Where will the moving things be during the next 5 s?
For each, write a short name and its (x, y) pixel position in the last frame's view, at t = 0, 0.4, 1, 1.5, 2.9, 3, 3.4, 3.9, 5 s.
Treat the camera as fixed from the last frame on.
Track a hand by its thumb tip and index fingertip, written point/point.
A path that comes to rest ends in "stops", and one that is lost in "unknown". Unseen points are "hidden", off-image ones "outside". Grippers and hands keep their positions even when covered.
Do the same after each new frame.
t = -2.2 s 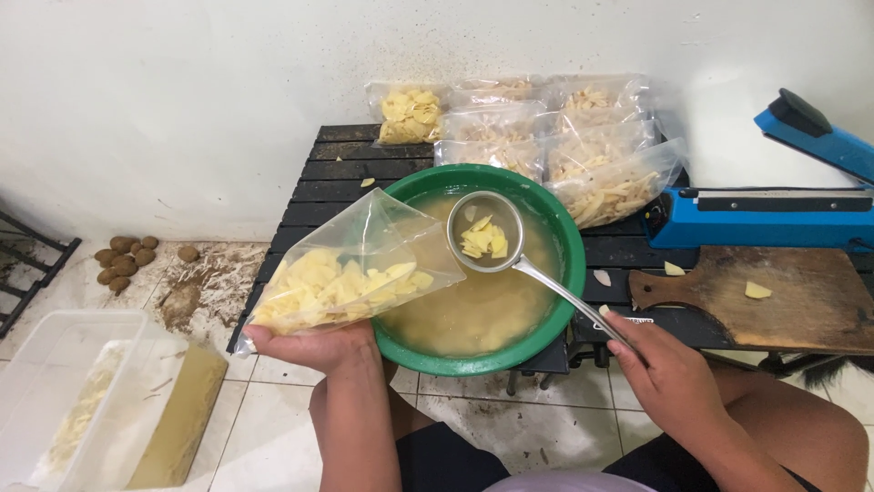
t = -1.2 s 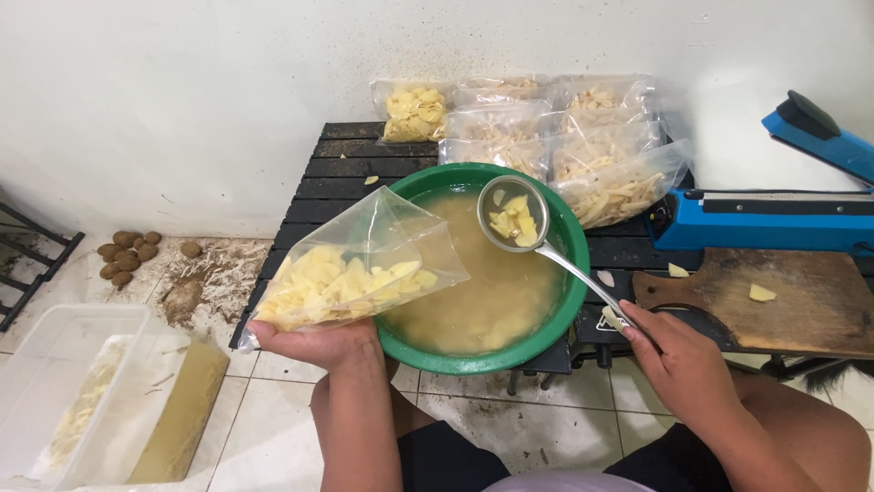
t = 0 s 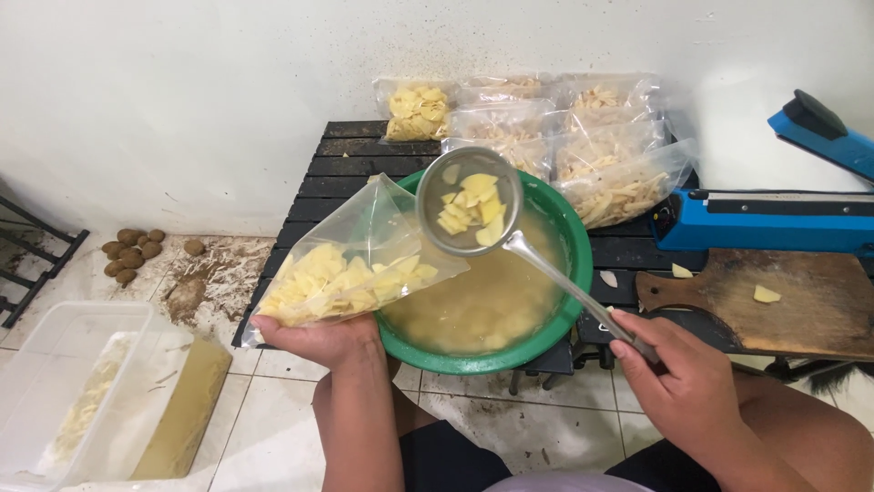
long-handled metal strainer: (513, 239) (433, 254) (439, 236) (542, 199) (504, 305) (501, 309) (516, 289) (525, 286) (538, 271)
right hand: (617, 347)/(617, 311) (577, 333)/(556, 311) (586, 312)/(559, 292) (652, 302)/(641, 268) (594, 312)/(579, 310) (585, 325)/(579, 320) (604, 311)/(598, 295) (617, 307)/(607, 294) (643, 300)/(643, 285)

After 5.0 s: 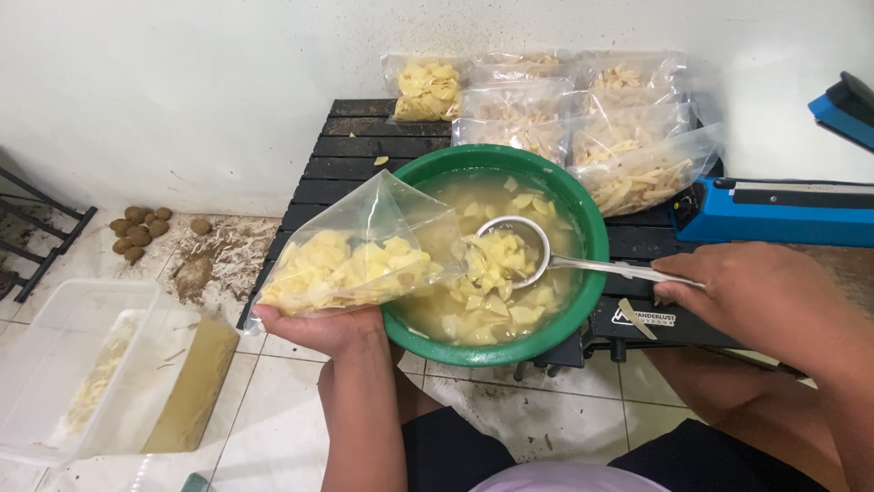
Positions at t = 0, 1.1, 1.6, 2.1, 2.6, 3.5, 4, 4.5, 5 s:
long-handled metal strainer: (552, 261) (565, 261) (556, 274) (554, 282) (545, 271) (549, 279) (557, 277) (572, 264) (576, 258)
right hand: (663, 295)/(663, 278) (677, 293)/(673, 279) (672, 298)/(667, 278) (673, 301)/(664, 283) (658, 298)/(672, 294) (672, 304)/(667, 291) (676, 303)/(672, 288) (689, 295)/(687, 281) (701, 291)/(695, 271)

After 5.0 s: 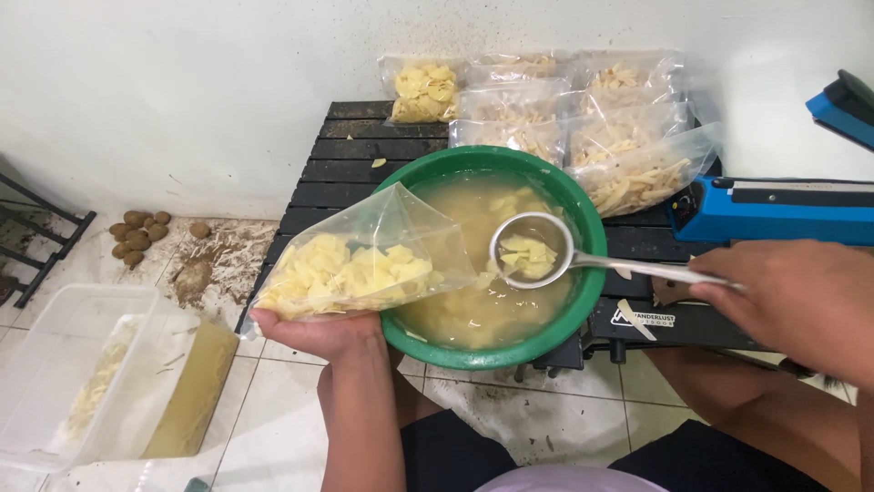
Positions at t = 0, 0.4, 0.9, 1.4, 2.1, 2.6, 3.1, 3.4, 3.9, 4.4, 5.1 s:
clear plastic bag of potato slices: (355, 265) (355, 265) (354, 267) (353, 266) (353, 264) (352, 267) (353, 267) (353, 267) (351, 268) (351, 269) (343, 247)
long-handled metal strainer: (575, 258) (556, 268) (537, 257) (533, 255) (547, 246) (548, 246) (545, 251) (542, 248) (538, 247) (536, 240) (532, 252)
left hand: (258, 313)/(290, 242) (256, 312)/(289, 243) (258, 313)/(290, 241) (257, 314)/(293, 240) (256, 313)/(284, 245) (257, 313)/(291, 240) (258, 313)/(292, 239) (258, 312)/(290, 240) (257, 313)/(284, 243) (256, 315)/(283, 245) (250, 294)/(271, 240)
right hand: (700, 291)/(694, 270) (679, 300)/(674, 279) (658, 304)/(654, 280) (633, 329)/(625, 296) (643, 331)/(638, 299) (646, 334)/(643, 301) (644, 339)/(639, 306) (642, 334)/(638, 303) (637, 330)/(634, 299) (636, 326)/(632, 294) (631, 332)/(624, 299)

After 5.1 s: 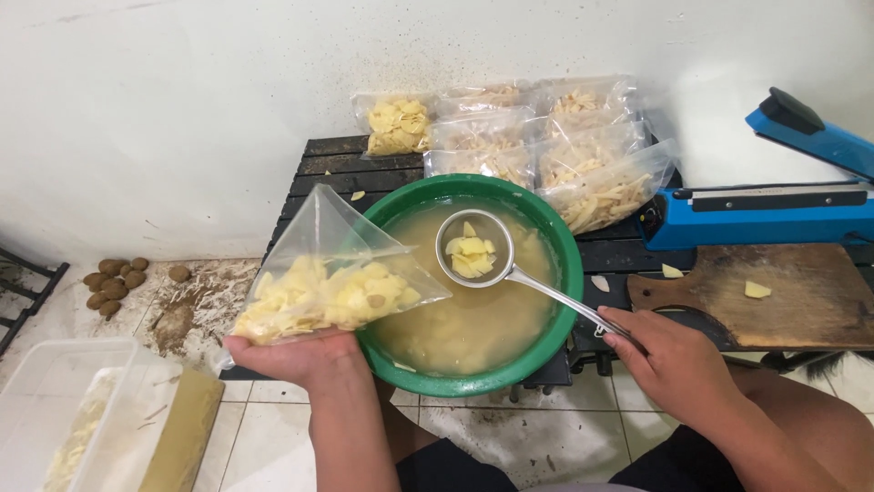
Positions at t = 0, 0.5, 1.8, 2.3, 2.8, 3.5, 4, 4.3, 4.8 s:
clear plastic bag of potato slices: (325, 283) (321, 281) (423, 178) (481, 133) (545, 84) (543, 34) (572, 59) stops
long-handled metal strainer: (512, 272) (516, 264) (534, 280) stops
left hand: (233, 338)/(252, 282) (223, 336)/(246, 273) (319, 237)/(372, 175) (378, 192)/(401, 200) (469, 117)/(468, 103) outside (499, 2)/outside (498, 8)/outside (492, 16)/(484, 10)
right hand: (612, 343)/(603, 312) (617, 325)/(609, 298) (529, 64)/(529, 71) unknown

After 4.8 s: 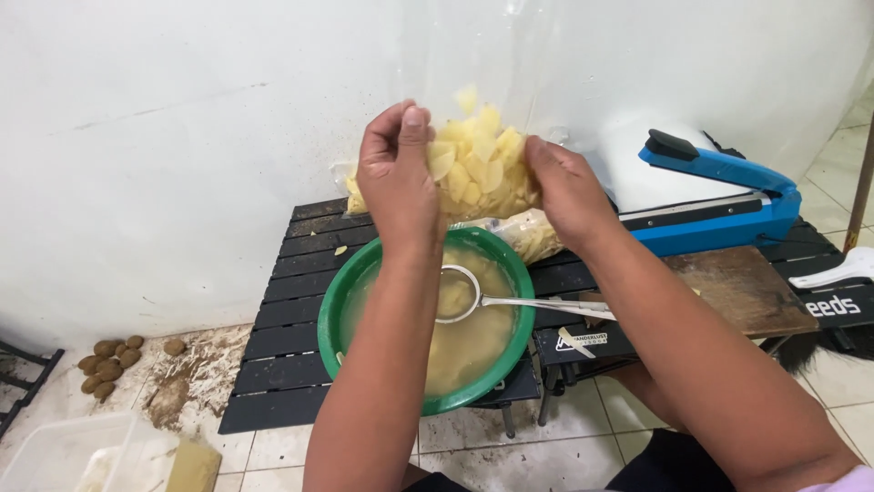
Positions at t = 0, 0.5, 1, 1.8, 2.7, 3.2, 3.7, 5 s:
clear plastic bag of potato slices: (477, 137) (478, 152) (408, 174) (318, 289) (337, 321) (338, 311) (301, 321) (275, 305)
left hand: (411, 113)/(407, 108) (383, 131)/(379, 123) (356, 293)/(429, 238) (271, 367)/(281, 277) (261, 386)/(286, 315) (262, 377)/(285, 312) (227, 395)/(249, 307) (215, 374)/(225, 304)
right hand: (527, 137)/(506, 153) (556, 127)/(532, 147) (495, 139)/(467, 149) (479, 266)/(455, 212) (407, 268)/(401, 266) (435, 242)/(424, 221) (522, 313)/(512, 272) (574, 323)/(561, 307)

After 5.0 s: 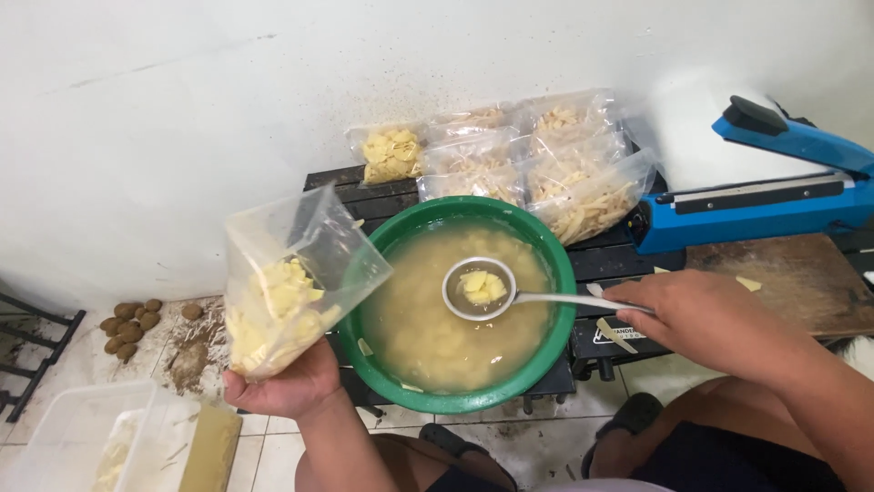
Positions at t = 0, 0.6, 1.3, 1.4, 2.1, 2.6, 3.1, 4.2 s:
clear plastic bag of potato slices: (292, 290) (323, 305) (338, 298) stops
long-handled metal strainer: (519, 297) (531, 299) (538, 277) (532, 291) (527, 286) (518, 298) (520, 300) (515, 277)
left hand: (230, 369)/(237, 288) (249, 379)/(262, 293) (264, 372)/(272, 305) (265, 374)/(272, 308) stops
right hand: (623, 314)/(605, 294) (641, 331)/(627, 308) (640, 322)/(630, 296) (639, 324)/(628, 300) (628, 337)/(618, 312) (622, 335)/(613, 310) (624, 337)/(616, 310) (616, 348)/(607, 312)

